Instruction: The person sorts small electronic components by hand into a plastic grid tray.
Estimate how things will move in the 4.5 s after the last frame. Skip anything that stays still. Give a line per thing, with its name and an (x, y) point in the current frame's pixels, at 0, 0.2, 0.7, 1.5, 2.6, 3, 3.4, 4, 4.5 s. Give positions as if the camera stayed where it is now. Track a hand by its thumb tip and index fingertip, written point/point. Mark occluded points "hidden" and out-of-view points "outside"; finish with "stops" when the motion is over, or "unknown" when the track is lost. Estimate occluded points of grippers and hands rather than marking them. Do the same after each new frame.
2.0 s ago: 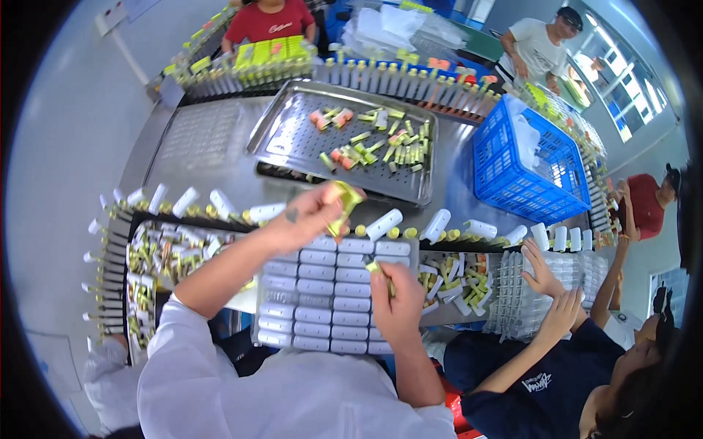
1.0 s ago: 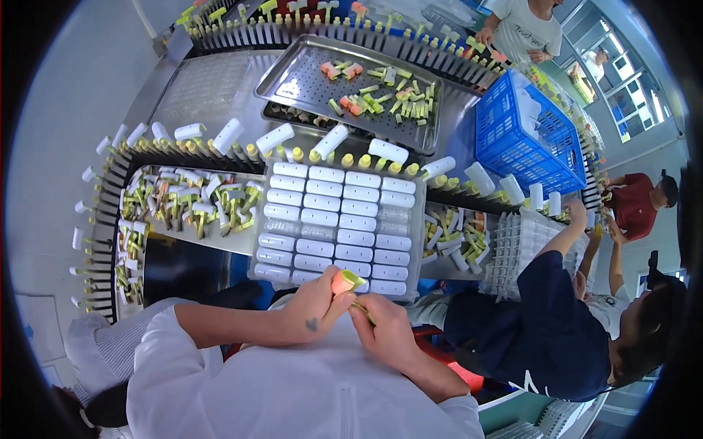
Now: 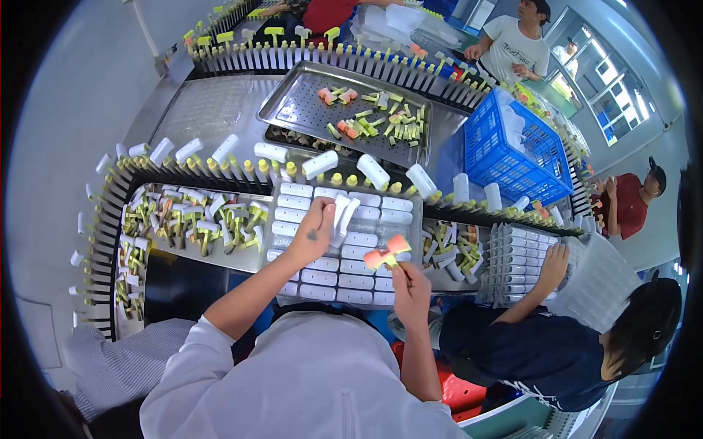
yellow clips with orange heads: (387, 254) (357, 244) (250, 229) (167, 214) hidden hidden hidden hidden hidden
white plastic shells: (344, 216) (342, 229) (339, 245) (350, 245) (323, 244) hidden hidden hidden hidden
stack of white plastic shells: hidden hidden hidden hidden hidden (365, 192) (379, 167) (282, 159) (296, 184)
stack of white plastic shells: hidden hidden hidden hidden hidden hidden hidden (181, 168) (150, 143)
left hand: (337, 209)/(333, 213) (331, 222)/(342, 228) (342, 254)/(335, 243) (154, 214)/(149, 214) (197, 215)/(192, 202) (298, 237)/(298, 224) (296, 234)/(296, 223) (183, 162)/(191, 166) (162, 140)/(153, 138)
right hand: (400, 268)/(393, 267) (368, 261)/(368, 259) (355, 262)/(352, 262) (346, 258)/(346, 255) (333, 245)/(328, 234) (374, 182)/(361, 182) (384, 156)/(387, 156) (287, 169)/(283, 152) (357, 258)/(359, 234)

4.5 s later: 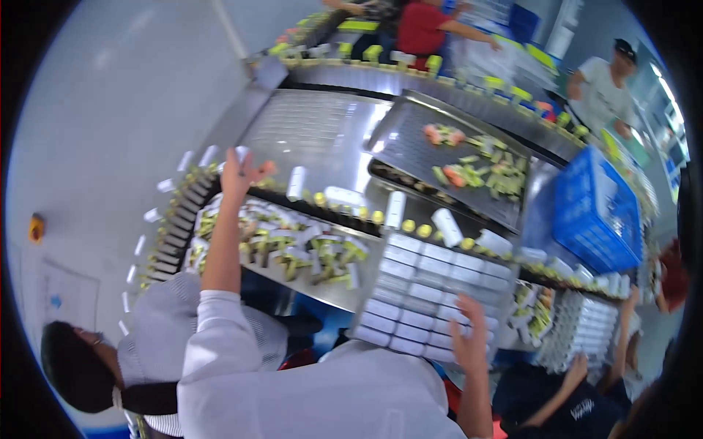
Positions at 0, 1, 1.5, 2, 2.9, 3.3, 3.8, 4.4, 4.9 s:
stack of white plastic shells: (407, 238) (427, 294) (446, 305) (455, 308) stops
stack of white plastic shells: (241, 157) (196, 162) (397, 252) hidden hidden hidden hidden hidden hidden
bunch of yellow-green clip stems: hidden hidden hidden hidden (477, 173) (462, 162) (508, 129) (499, 187) (493, 173)
left hand: (255, 155)/(244, 151) (206, 162)/(196, 156) (399, 277)/(401, 266) (405, 272)/(401, 265) (402, 281)/(397, 275) (405, 285)/(401, 278) (402, 283)/(399, 275) (392, 280)/(389, 276) (393, 279)/(390, 275)
right hand: (453, 322)/(460, 301) (440, 308)/(444, 296) (449, 323)/(460, 311) (451, 324)/(463, 311) (478, 180)/(479, 170) (465, 164)/(467, 157) (502, 126)/(503, 135) (494, 189)/(503, 188) (488, 180)/(495, 181)

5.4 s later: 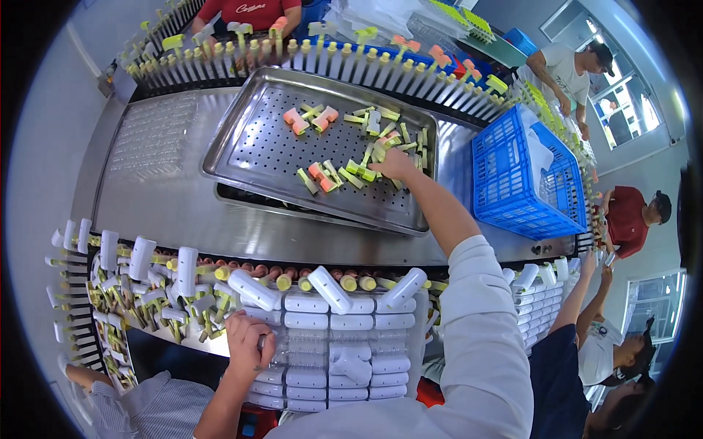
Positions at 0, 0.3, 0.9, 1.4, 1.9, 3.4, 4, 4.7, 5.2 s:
bunch of yellow-green clip stems: (379, 153) (429, 119) (543, 305) (468, 210) (438, 219) stops
T-shaped clip with gray head: (372, 122) (372, 122) (372, 122) (372, 122) (372, 122) (372, 122) (372, 122) (351, 145) (348, 163)
left hand: (270, 336)/(265, 334) (271, 334)/(266, 333) (281, 336)/(273, 335) (269, 340)/(264, 339) (264, 349)/(259, 346) (270, 350)/(265, 345) (272, 353)/(266, 349) (275, 351)/(269, 346) (279, 334)/(273, 332)
right hand: (369, 165)/(383, 162) (418, 126)/(417, 132) (551, 280)/(534, 264) (455, 198)/(453, 202) (434, 172)/(436, 169) (359, 122)/(364, 111) (378, 108)/(380, 99) (359, 149)/(353, 134) (368, 171)/(351, 148)

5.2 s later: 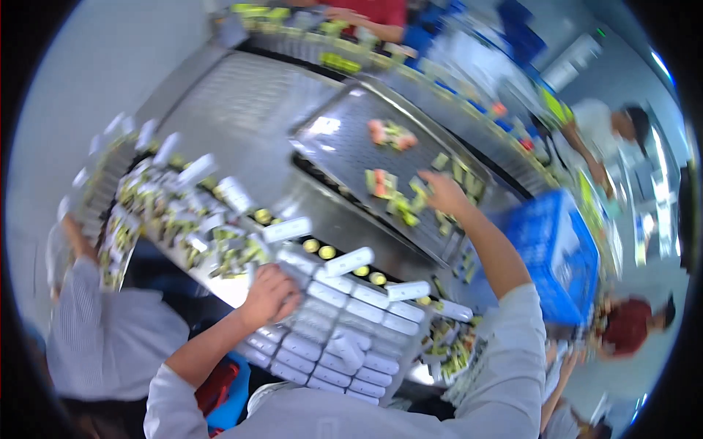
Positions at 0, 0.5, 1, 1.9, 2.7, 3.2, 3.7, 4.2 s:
stack of white plastic shells: (347, 350) (347, 350) (347, 350) (347, 350) (416, 362) (502, 225) (530, 240) (495, 355)
stack of white plastic shells: hidden hidden (248, 266) (261, 281) (269, 288) (256, 293) (233, 305) (257, 298)
T-shaped clip with gray head: (418, 188) (373, 264) (305, 364) (317, 349) stops
T-shaped clip with lime head: (404, 209) (450, 202) (309, 338) (294, 340) stops
left hand: (299, 297)/(296, 291) (315, 309)/(307, 292) (244, 249)/(252, 246) (270, 275)/(280, 262) (278, 281)/(286, 272) (263, 293)/(270, 282) (239, 299)/(243, 289) (266, 295)/(273, 282)
right hand: (431, 202)/(425, 177) (447, 230)/(457, 202) (325, 357)/(341, 340) (391, 363)/(397, 356) (414, 362)/(417, 356) (507, 224)/(496, 221) (537, 236)/(524, 240) (511, 352)/(502, 330)

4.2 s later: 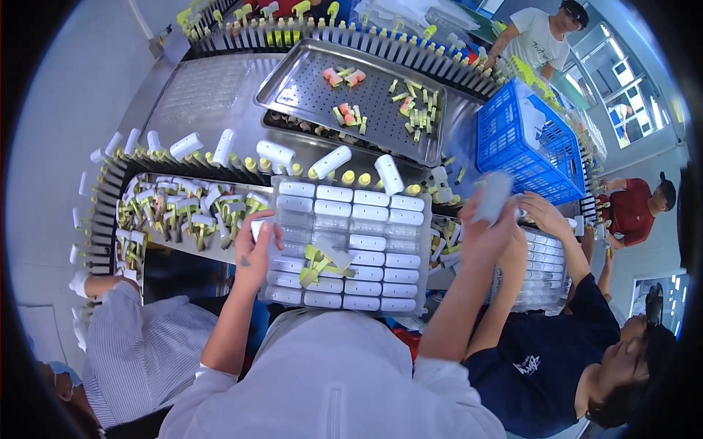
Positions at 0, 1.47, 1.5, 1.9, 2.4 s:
stack of white plastic shells: (263, 234) (261, 221) (262, 222) (279, 213) (317, 165)
T-shaped clip with gray head: (331, 256) (328, 250) (328, 250) (376, 224) (375, 224)
left hand: (269, 225)/(272, 215) (268, 211)/(271, 200) (270, 211)/(273, 201) (288, 207)/(293, 196) (331, 170)/(333, 157)
right hand: (508, 196)/(490, 180) (328, 261)/(337, 246) (330, 260)/(339, 245) (386, 231)/(392, 218) (374, 268)/(376, 254)

